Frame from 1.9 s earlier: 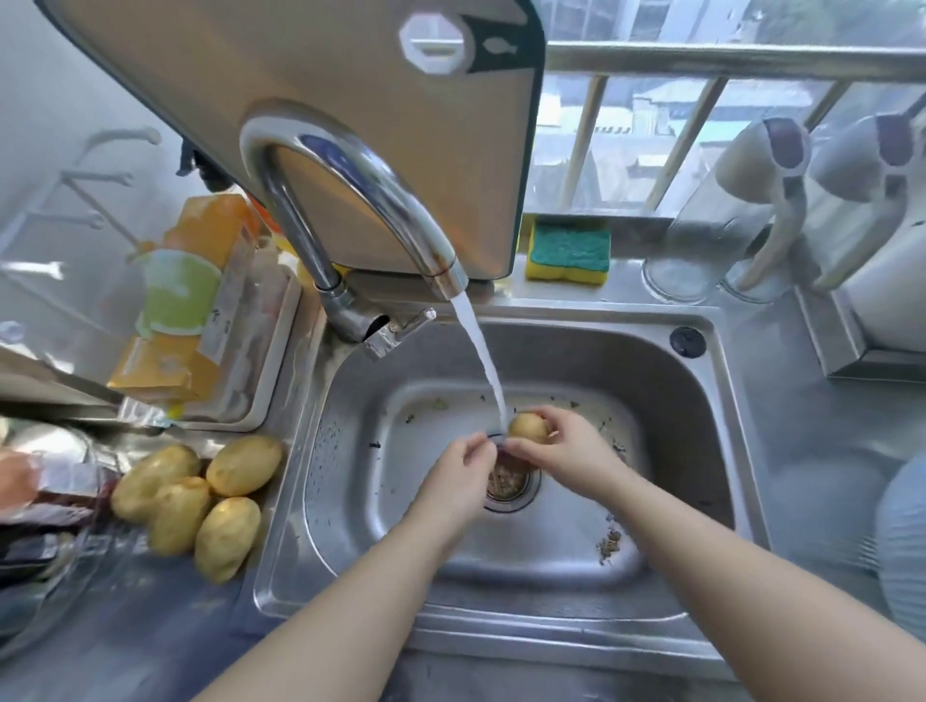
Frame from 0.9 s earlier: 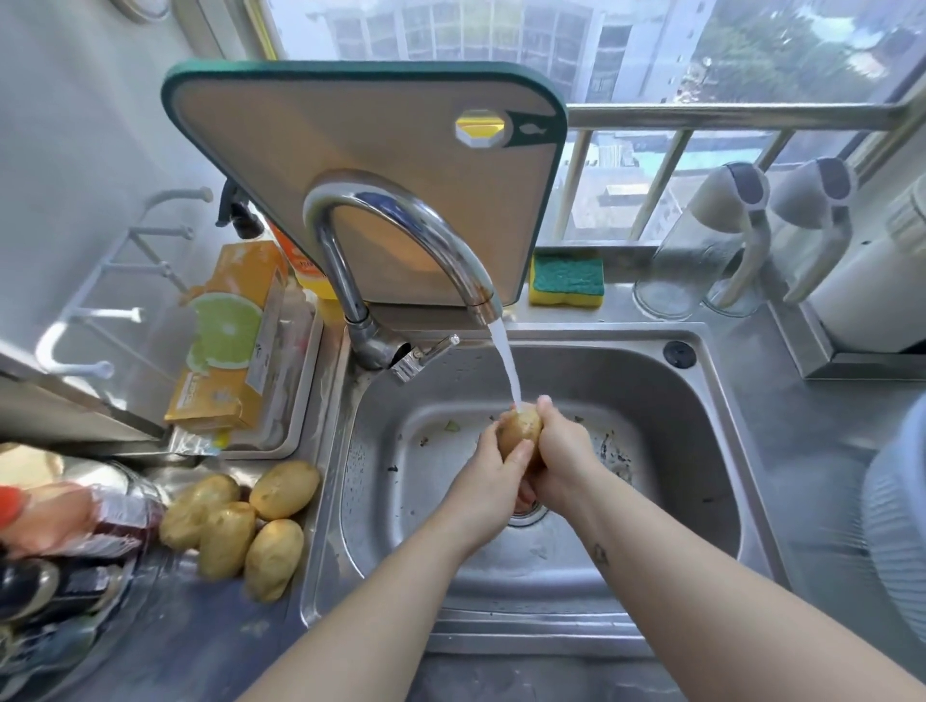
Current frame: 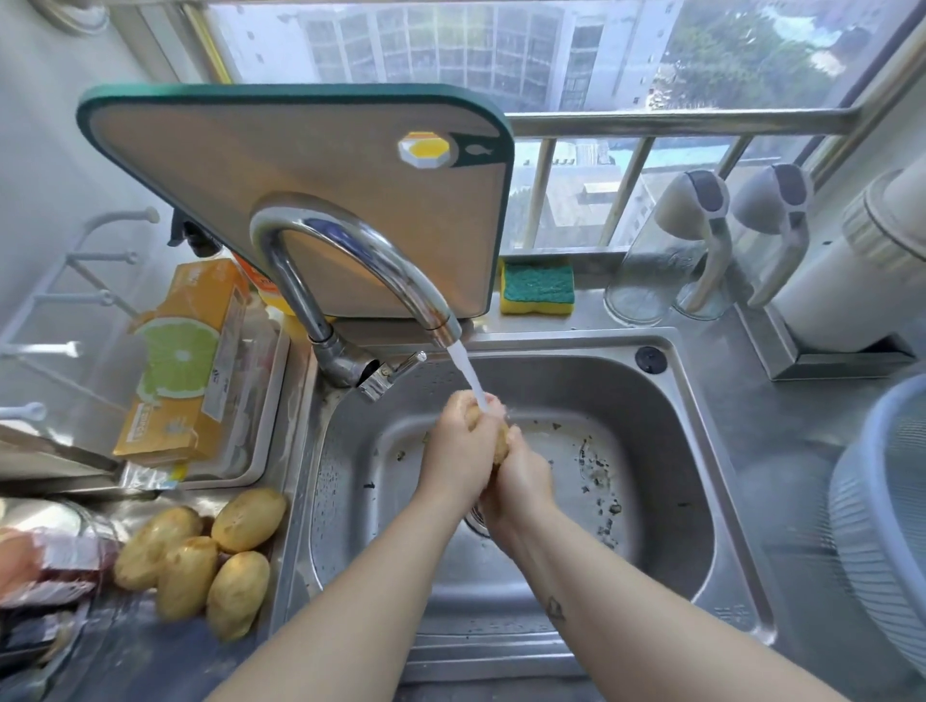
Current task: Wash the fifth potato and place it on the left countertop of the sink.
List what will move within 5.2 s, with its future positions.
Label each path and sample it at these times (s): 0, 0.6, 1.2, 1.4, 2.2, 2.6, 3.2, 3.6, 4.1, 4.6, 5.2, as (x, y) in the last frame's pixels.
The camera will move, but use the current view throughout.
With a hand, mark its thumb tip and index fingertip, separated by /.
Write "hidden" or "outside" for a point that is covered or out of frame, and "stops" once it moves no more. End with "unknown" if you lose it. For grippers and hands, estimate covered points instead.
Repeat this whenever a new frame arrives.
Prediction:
yellow-brown potato: (492, 436) (488, 441) (482, 428) (482, 438) (473, 421) (485, 443) (480, 438) (466, 418) (473, 418) (465, 421) (461, 419)
left hand: (494, 402)/(499, 405) (472, 387)/(499, 408) (482, 407)/(499, 401) (481, 393)/(493, 400) (484, 403)/(474, 373) (453, 388)/(471, 372) (475, 390)/(448, 363) (452, 375)/(472, 379) (483, 398)/(479, 377) (450, 394)/(479, 395) (451, 392)/(476, 394)
right hand: (501, 427)/(471, 431) (460, 420)/(469, 410) (499, 396)/(489, 370) (481, 410)/(487, 367) (483, 401)/(467, 407) (468, 407)/(448, 398) (478, 406)/(448, 401) (451, 438)/(440, 384) (469, 393)/(445, 397) (446, 406)/(439, 389) (456, 408)/(445, 388)

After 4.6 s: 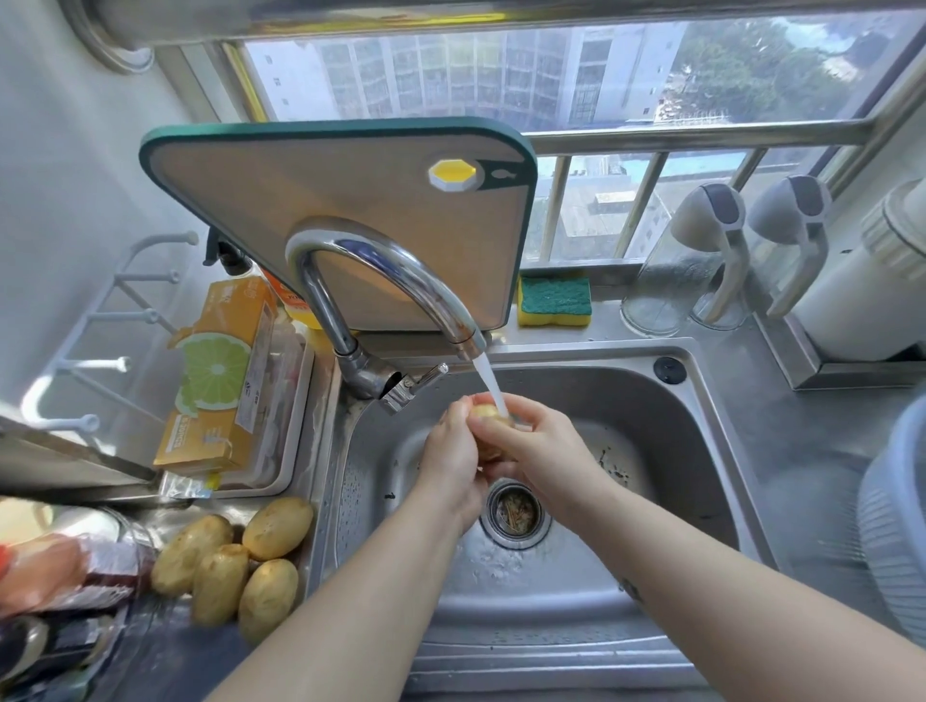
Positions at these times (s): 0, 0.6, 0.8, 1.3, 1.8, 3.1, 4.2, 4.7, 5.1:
yellow-brown potato: (488, 431) (483, 430) (484, 429) (489, 437) (487, 440) (514, 422) (516, 440) (514, 442) (487, 429)
left hand: (471, 405)/(500, 406) (473, 403)/(497, 405) (481, 414)/(498, 411) (499, 422)/(530, 421) (489, 423)/(524, 435) (523, 393)/(520, 377) (512, 407)/(524, 388) (515, 412)/(517, 386) (478, 393)/(494, 391)
right hand: (469, 417)/(462, 400) (479, 418)/(468, 399) (478, 421)/(467, 403) (489, 432)/(468, 410) (476, 399)/(457, 422) (525, 381)/(479, 388) (518, 407)/(501, 426) (516, 397)/(488, 431) (474, 429)/(454, 418)

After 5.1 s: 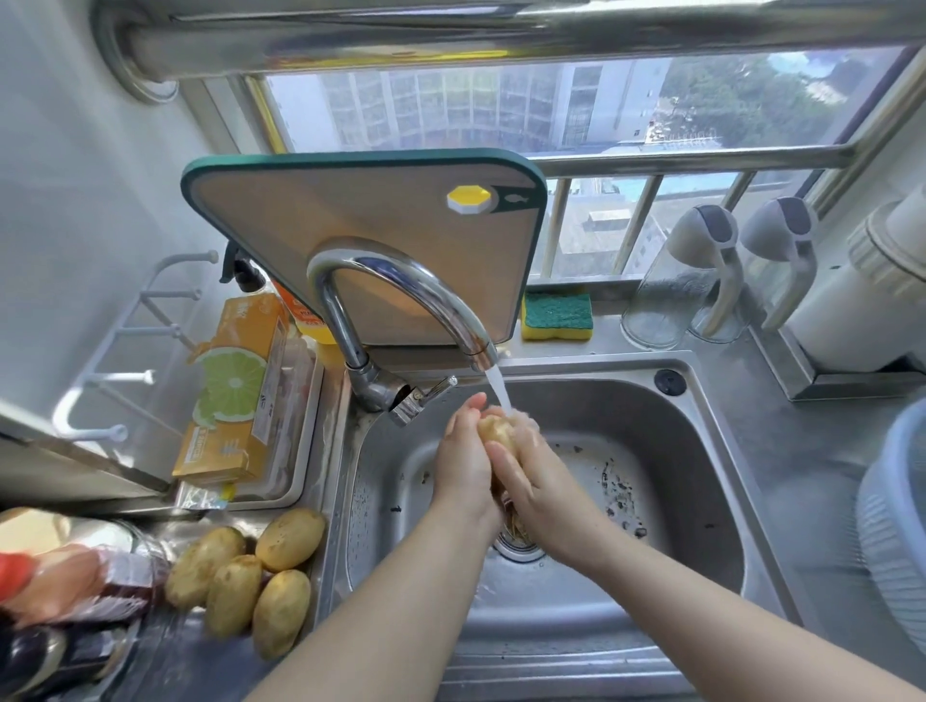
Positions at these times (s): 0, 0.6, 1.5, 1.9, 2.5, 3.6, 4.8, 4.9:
yellow-brown potato: (498, 439) (496, 430) (512, 438) (501, 421) (512, 433) (521, 427) (510, 445) (508, 445)
left hand: (488, 404)/(502, 402) (518, 409)/(498, 400) (507, 405)/(536, 421) (495, 398)/(504, 401) (490, 427)/(518, 449) (488, 404)/(510, 417) (475, 426)/(512, 413) (475, 423)/(515, 409)
right hand: (485, 438)/(467, 427) (516, 393)/(485, 416) (518, 392)/(489, 419) (522, 381)/(495, 386) (492, 423)/(504, 427) (542, 390)/(513, 413) (508, 419)/(482, 413) (502, 419)/(480, 408)

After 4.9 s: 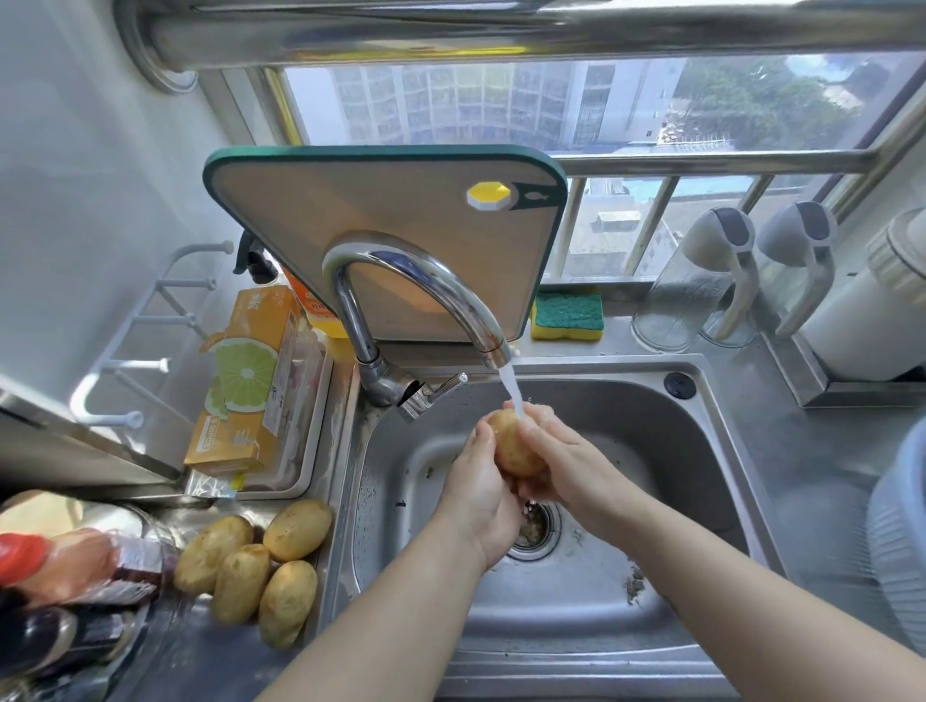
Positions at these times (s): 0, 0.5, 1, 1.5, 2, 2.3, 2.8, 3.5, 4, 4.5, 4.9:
yellow-brown potato: (517, 443) (514, 439) (521, 447) (512, 445) (505, 441) (517, 444) (518, 447) (521, 433) (557, 442) (548, 431) (513, 416)
left hand: (484, 421)/(524, 408) (482, 414)/(535, 421) (502, 416)/(529, 437) (492, 415)/(527, 443) (475, 410)/(532, 442) (499, 406)/(533, 453) (498, 408)/(536, 475) (510, 412)/(512, 393) (533, 395)/(563, 405) (524, 385)/(546, 393) (494, 383)/(515, 392)
right hand: (512, 417)/(490, 406) (511, 467)/(508, 388) (525, 435)/(496, 426) (497, 433)/(490, 432) (501, 420)/(487, 414) (512, 397)/(498, 417) (499, 431)/(492, 427) (538, 408)/(518, 403) (552, 472)/(544, 420) (543, 459)/(537, 402) (503, 442)/(499, 388)

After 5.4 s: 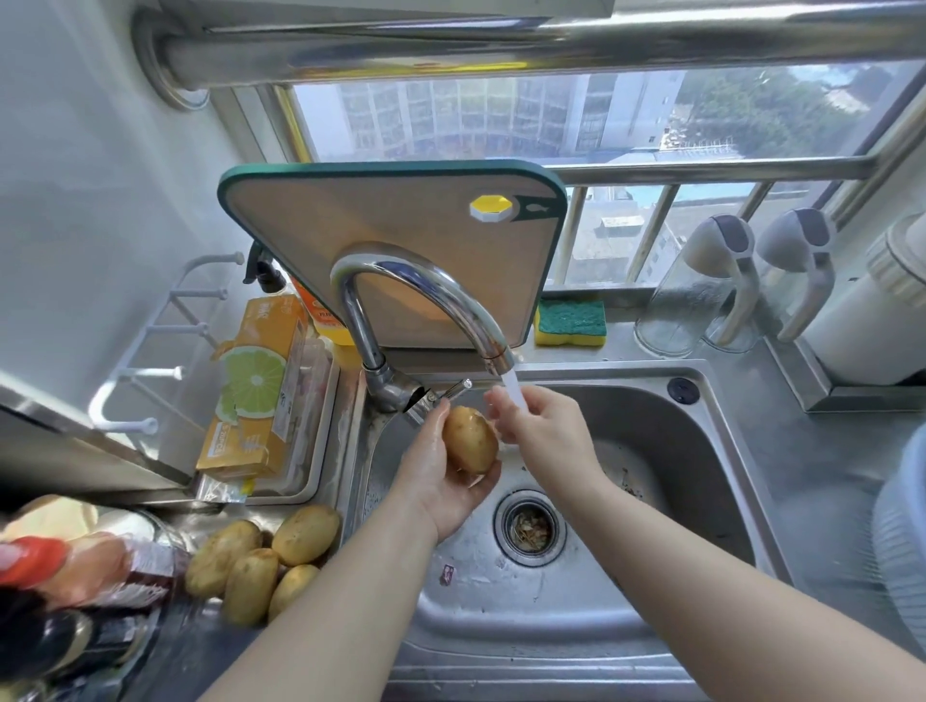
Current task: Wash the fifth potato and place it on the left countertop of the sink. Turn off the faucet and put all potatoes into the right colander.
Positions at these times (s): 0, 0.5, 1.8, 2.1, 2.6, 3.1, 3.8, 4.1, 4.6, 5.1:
yellow-brown potato: (469, 440) (509, 446) (532, 418) (526, 428) (531, 421) (568, 431) (455, 522) (364, 538) (251, 527) (251, 513)
left hand: (451, 393)/(485, 412) (504, 413)/(537, 425) (505, 385)/(536, 379) (499, 398)/(524, 389) (484, 405)/(473, 373) (511, 397)/(555, 418) (442, 506)/(437, 462) (380, 561)/(353, 477) (296, 541)/(271, 482) (281, 520)/(256, 478)
right hand: (490, 387)/(484, 415) (527, 402)/(500, 408) (545, 378)/(519, 435) (532, 394)/(500, 429) (534, 393)/(516, 415) (551, 422)/(555, 400) (433, 529)/(438, 497) (335, 524)/(353, 511) (338, 531)/(340, 525) (340, 521)/(338, 521)

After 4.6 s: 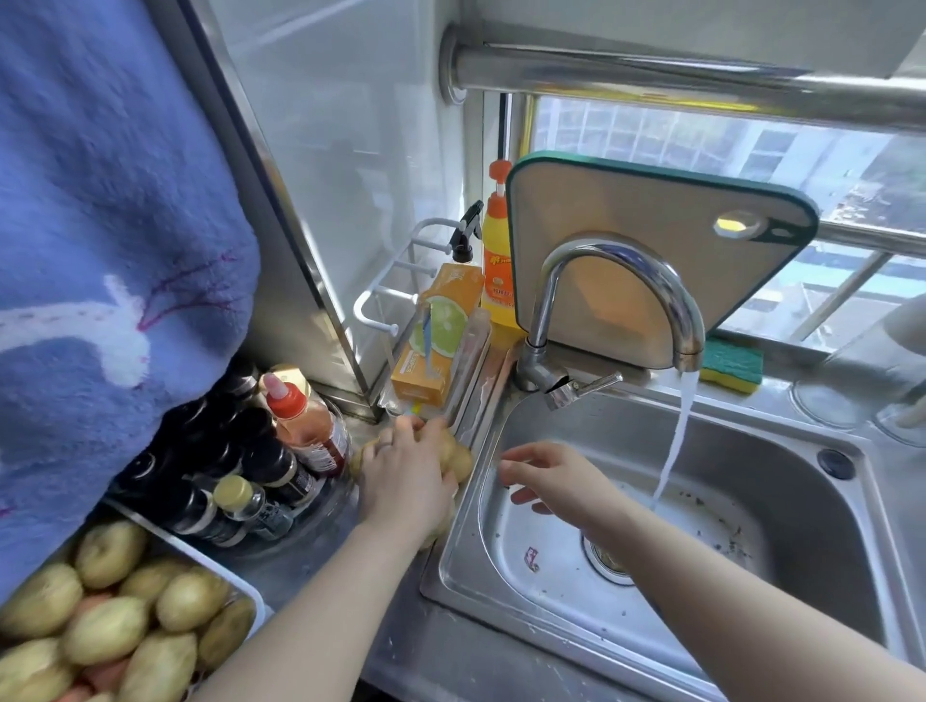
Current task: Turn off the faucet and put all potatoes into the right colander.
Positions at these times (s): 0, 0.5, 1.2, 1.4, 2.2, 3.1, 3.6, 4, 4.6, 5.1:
left hand: (451, 461)/(444, 408) (444, 440)/(431, 402) (638, 413)/(635, 381) (633, 415)/(622, 365) (578, 523)/(593, 534) (430, 476)/(417, 419) (445, 458)/(391, 418) (435, 458)/(395, 422) (441, 453)/(399, 420) (438, 481)/(400, 427)
right hand: (497, 462)/(493, 459) (495, 456)/(490, 456) (689, 411)/(663, 433) (696, 412)/(662, 430) (686, 548)/(679, 547) (443, 512)/(453, 439) (429, 521)/(444, 443) (443, 524)/(457, 447) (442, 505)/(450, 441) (435, 467)/(406, 425)

